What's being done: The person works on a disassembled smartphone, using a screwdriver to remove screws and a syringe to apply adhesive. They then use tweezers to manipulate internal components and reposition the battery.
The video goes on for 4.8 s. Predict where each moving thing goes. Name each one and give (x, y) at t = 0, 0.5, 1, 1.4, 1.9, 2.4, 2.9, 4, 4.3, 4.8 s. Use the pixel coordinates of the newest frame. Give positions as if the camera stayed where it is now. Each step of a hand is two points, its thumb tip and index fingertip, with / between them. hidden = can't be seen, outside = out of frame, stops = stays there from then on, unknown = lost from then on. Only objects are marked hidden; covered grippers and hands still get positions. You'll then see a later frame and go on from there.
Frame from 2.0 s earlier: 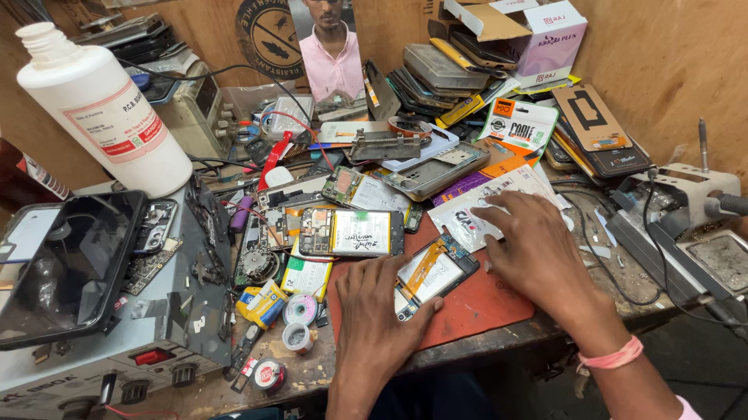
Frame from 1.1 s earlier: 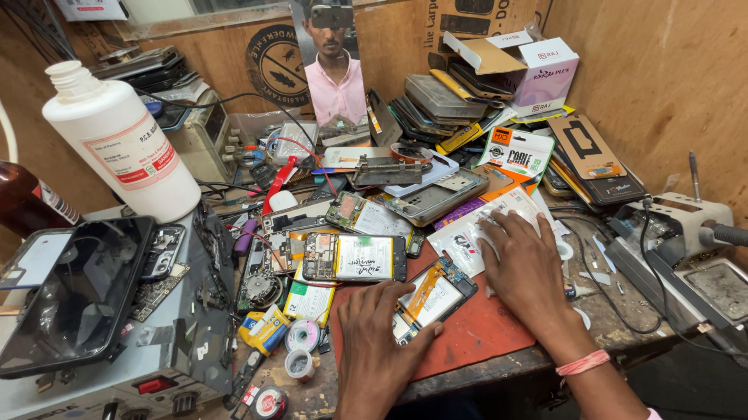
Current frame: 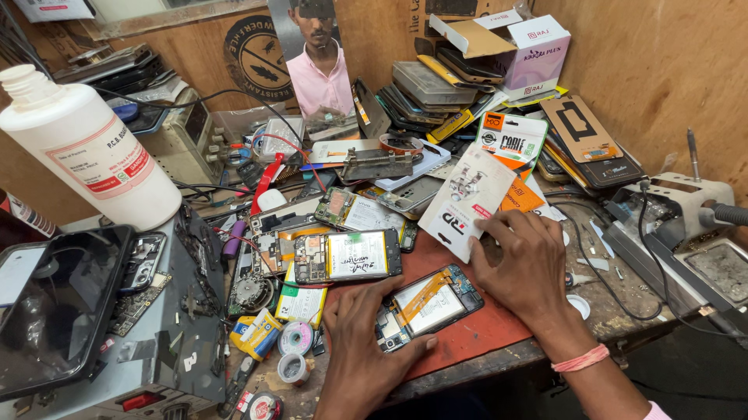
white TRD packet: (467, 202) (489, 204) (501, 192) stops
left hand: (430, 347)/(398, 278) (365, 301)/(366, 287) (405, 328)/(386, 293) (407, 348)/(391, 295) (414, 337)/(395, 301) (409, 338)/(392, 301) (400, 335)/(383, 295) (403, 322)/(392, 301) stops
right hand: (475, 243)/(480, 226) (464, 248)/(463, 223) (481, 236)/(480, 229) (479, 243)/(477, 234) (462, 304)/(439, 270) (462, 306)/(440, 271) (441, 336)/(427, 275) (438, 336)/(430, 256) stops

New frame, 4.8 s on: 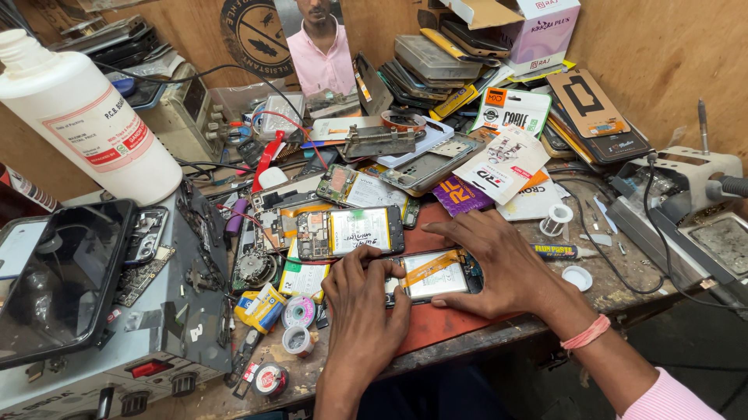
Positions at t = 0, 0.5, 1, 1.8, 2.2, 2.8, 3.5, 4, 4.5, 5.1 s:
orange flex ribbon cable: (429, 267) (429, 267) (430, 267) (430, 267) (434, 268) (431, 267) (439, 225) (457, 221) (457, 237) (437, 253)
left hand: (404, 292)/(394, 272) (403, 291)/(390, 270) (405, 293)/(392, 270) (406, 293)/(389, 266) (410, 293)/(395, 277) (408, 288)/(396, 275) (360, 269)/(361, 257) (375, 274)/(368, 262) (378, 274)/(370, 262) (427, 308)/(392, 258)
right hand: (436, 304)/(430, 228) (437, 303)/(431, 228) (436, 304)/(431, 229) (437, 305)/(431, 236) (437, 306)/(429, 240) (439, 305)/(441, 251) (452, 243)/(458, 240) (461, 234)/(462, 231) (477, 229)/(457, 227) (474, 232)/(469, 242)

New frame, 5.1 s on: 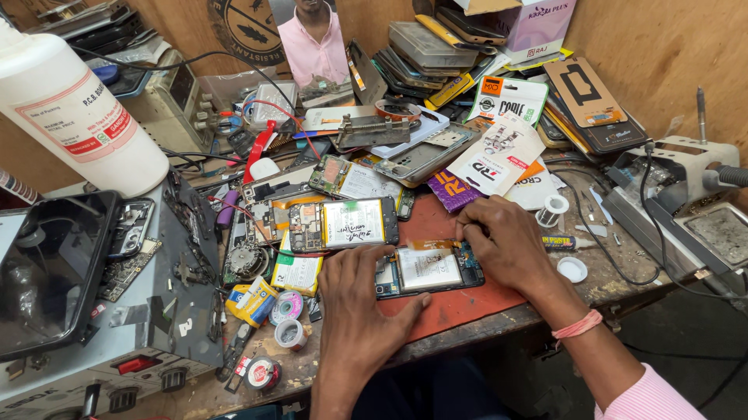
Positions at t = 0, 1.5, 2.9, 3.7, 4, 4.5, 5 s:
orange flex ribbon cable: (432, 244) (437, 240) (443, 219) (425, 222) stops
left hand: (422, 300)/(387, 249) (424, 295)/(383, 246) (426, 296)/(385, 244) (412, 287)/(385, 250) (379, 273)/(382, 256) (390, 278)/(388, 265) (389, 282)/(393, 268)
right hand: (470, 223)/(465, 233) (469, 224)/(460, 226) (445, 234)/(443, 210) (451, 232)/(449, 225) stops

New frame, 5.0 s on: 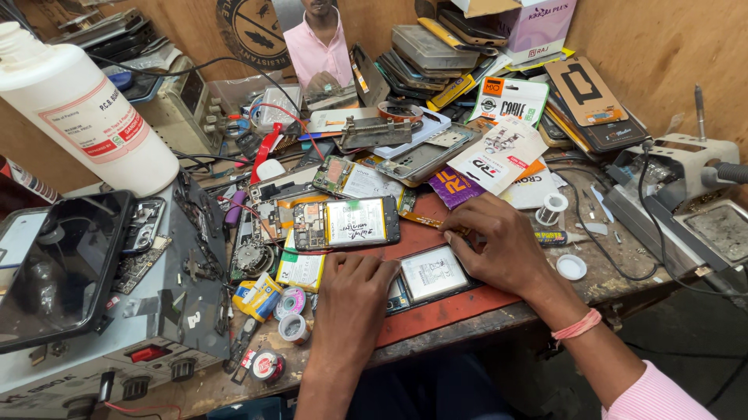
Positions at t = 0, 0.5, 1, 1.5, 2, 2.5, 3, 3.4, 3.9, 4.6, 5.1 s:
left hand: (388, 279)/(393, 264) (385, 283)/(390, 263) (384, 274)/(384, 260) (385, 293)/(403, 269) (375, 292)/(402, 270) (382, 285)/(411, 279) (382, 301)/(423, 275) (377, 296)/(403, 258) (387, 288)/(418, 279) (426, 305)/(407, 258) (424, 299)/(400, 254)
right hand: (449, 235)/(449, 228) (447, 235)/(448, 229) (452, 225)/(451, 219) (469, 206)/(462, 198) (464, 209)/(459, 198) (463, 208)/(459, 198) (469, 206)/(459, 199) (470, 205)/(461, 198) (471, 206)/(460, 199) (488, 220)/(464, 215) (480, 238)/(464, 246)

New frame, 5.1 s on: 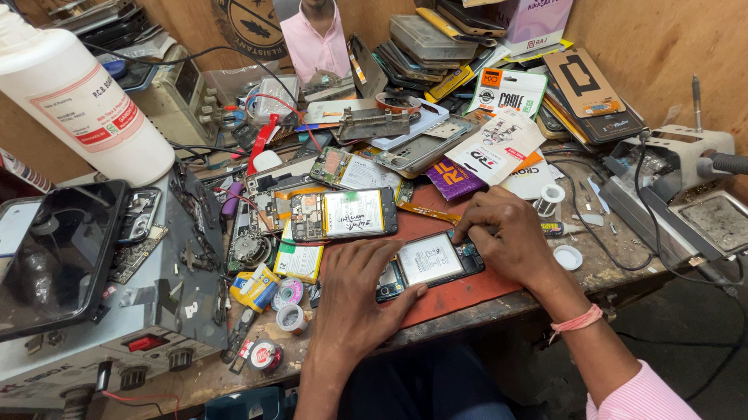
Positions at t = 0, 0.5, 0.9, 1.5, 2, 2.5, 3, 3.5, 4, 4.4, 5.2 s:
white TRD packet: (496, 146) (496, 146) (496, 146) (496, 146) (496, 146) (496, 146) (494, 129) (500, 139) (495, 137) (492, 144) (492, 144)
purple packet: (453, 176) (453, 176) (453, 176) (453, 176) (453, 176) (453, 176) (455, 159) (464, 171) (461, 166) (458, 178) (458, 178)
metal tweezers: hidden hidden hidden hidden hidden hidden hidden hidden (464, 180) (457, 194) (460, 196)
left hand: (422, 289)/(398, 244) (421, 289)/(397, 246) (422, 291)/(397, 248) (404, 289)/(391, 242) (371, 258)/(375, 235) (377, 259)/(376, 238) (373, 262)/(375, 236) (374, 264)/(375, 237) (379, 263)/(377, 238) (380, 264)/(375, 238) (389, 266)/(377, 236)
right hand: (478, 228)/(461, 237) (482, 226)/(475, 239) (486, 221)/(474, 232) (496, 205)/(479, 211) (472, 220)/(460, 216) (466, 224)/(460, 224) (479, 202)/(470, 162) (450, 203)/(461, 178) (464, 198)/(461, 184) (463, 198)/(477, 204) (464, 199)/(469, 189)

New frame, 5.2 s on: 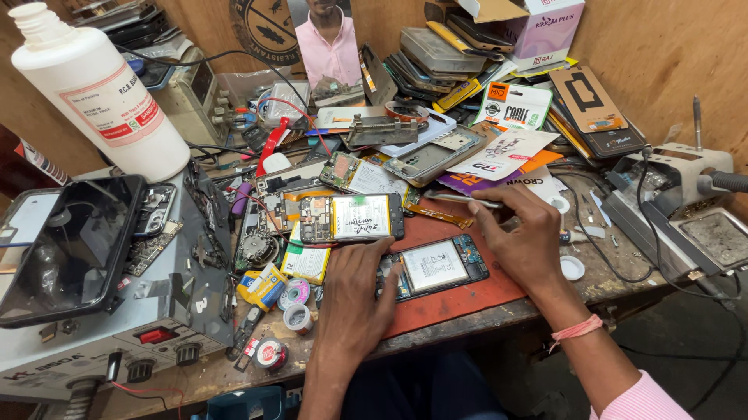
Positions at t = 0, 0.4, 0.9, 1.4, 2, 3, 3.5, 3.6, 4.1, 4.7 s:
metal tweezers: (470, 201) (478, 199) (465, 203) (508, 189) (499, 207) (489, 218) (491, 215) (491, 217) (495, 211) (496, 211)
left hand: (399, 267)/(389, 237) (424, 291)/(391, 239) (424, 291)/(392, 239) (425, 291)/(413, 251) (154, 213)/(56, 206) (148, 204)/(55, 190) (393, 254)/(371, 222) (397, 258)/(377, 226) (382, 261)/(381, 234) (410, 289)/(378, 236)
right hand: (474, 204)/(479, 195) (489, 199)/(494, 196) (487, 207)/(479, 191) (483, 194)/(473, 201) (453, 225)/(452, 227) (449, 235)/(453, 234) (454, 222)/(456, 220) (452, 224)/(456, 222) (458, 217)/(460, 220) (462, 214)/(460, 207)

